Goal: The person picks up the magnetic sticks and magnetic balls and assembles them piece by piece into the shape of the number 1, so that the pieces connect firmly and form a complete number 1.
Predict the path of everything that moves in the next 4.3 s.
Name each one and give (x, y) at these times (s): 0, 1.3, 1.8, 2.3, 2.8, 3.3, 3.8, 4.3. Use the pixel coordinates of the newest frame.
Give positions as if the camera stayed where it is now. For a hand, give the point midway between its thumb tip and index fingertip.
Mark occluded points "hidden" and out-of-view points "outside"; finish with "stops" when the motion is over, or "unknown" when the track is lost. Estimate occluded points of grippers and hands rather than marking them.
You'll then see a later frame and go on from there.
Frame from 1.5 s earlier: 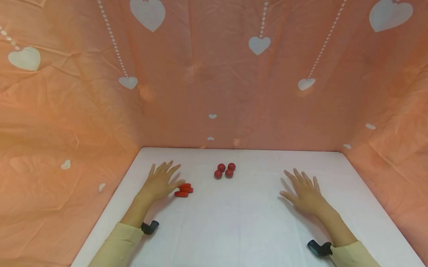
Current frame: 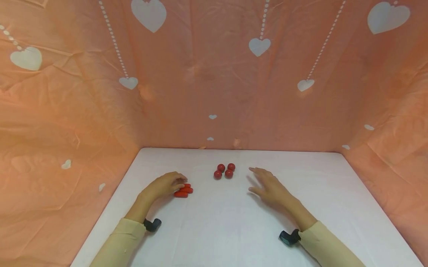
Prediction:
red magnetic stick: (185, 185) (185, 185) (191, 183) (197, 184) (207, 188) (214, 194) (220, 198) (227, 203)
left hand: (182, 185) (181, 186) (186, 184) (194, 185) (203, 190) (211, 195) (217, 198) (224, 206)
right hand: (247, 179) (235, 176) (232, 176) (231, 175) (230, 175) stops

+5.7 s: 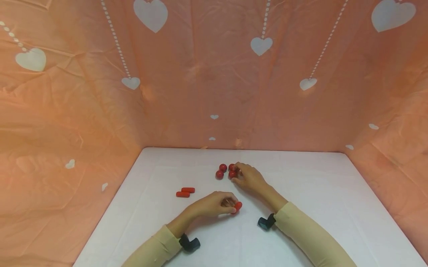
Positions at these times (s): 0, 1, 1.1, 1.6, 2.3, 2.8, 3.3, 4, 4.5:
red magnetic stick: (237, 207) (240, 200) (240, 199) (241, 194) stops
red magnetic ball: (233, 174) (243, 172) (245, 172) (246, 173) (246, 177) (245, 178) stops
left hand: (234, 210) (238, 203) (238, 201) (239, 196) (241, 196) (241, 196) (240, 195) (239, 193) (237, 192)
right hand: (230, 176) (240, 173) (241, 173) (244, 175) (243, 178) (242, 180) stops

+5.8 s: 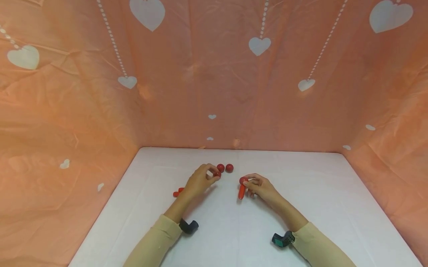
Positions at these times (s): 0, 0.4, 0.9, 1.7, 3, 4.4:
red magnetic ball: (217, 174) (217, 174) (217, 174) (216, 175) (220, 181) (229, 192)
left hand: (216, 176) (215, 175) (216, 174) (214, 175) (218, 182) (228, 194)

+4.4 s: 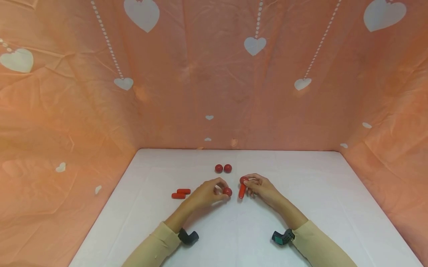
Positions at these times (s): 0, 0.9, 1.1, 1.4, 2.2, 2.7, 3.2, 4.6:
red magnetic stick: (242, 191) (242, 190) (242, 190) (242, 190) (241, 190) (240, 189) (238, 189) (235, 186)
red magnetic ball: (227, 192) (232, 198) (233, 198) (234, 200) (235, 200) (235, 200) (234, 198) (231, 193)
left hand: (226, 195) (230, 200) (231, 201) (232, 202) (233, 202) (233, 201) (231, 200) (228, 195)

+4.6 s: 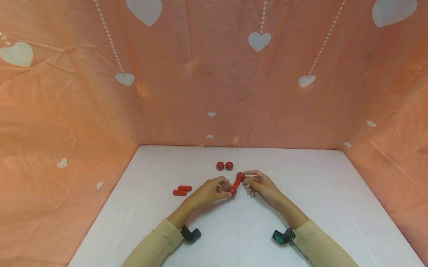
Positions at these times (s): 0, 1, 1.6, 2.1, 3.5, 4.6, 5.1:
red magnetic stick: (237, 184) (236, 184) (235, 184) (236, 183) (241, 178) (244, 176) (244, 175)
red magnetic ball: (241, 177) (240, 175) (239, 176) (239, 175) (244, 172) (247, 170) (248, 170)
red magnetic ball: (232, 191) (232, 190) (233, 190) (233, 190) (237, 185) (239, 182) (239, 182)
left hand: (229, 193) (229, 191) (229, 192) (229, 191) (216, 183) (192, 180) (185, 184)
right hand: (243, 177) (235, 187) (233, 189) (233, 190) (236, 185) stops

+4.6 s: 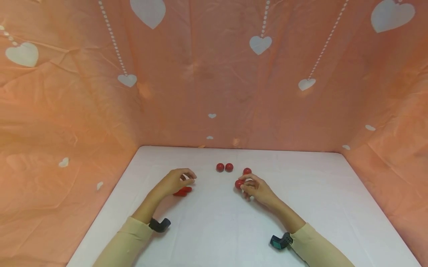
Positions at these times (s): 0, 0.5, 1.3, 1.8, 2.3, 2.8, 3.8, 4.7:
red magnetic stick: (187, 189) (187, 189) (185, 189) (186, 189) (187, 188) (189, 186) (202, 187) (215, 189)
left hand: (192, 181) (185, 185) (182, 190) (182, 190) (183, 189) (186, 187) (199, 189) (212, 192)

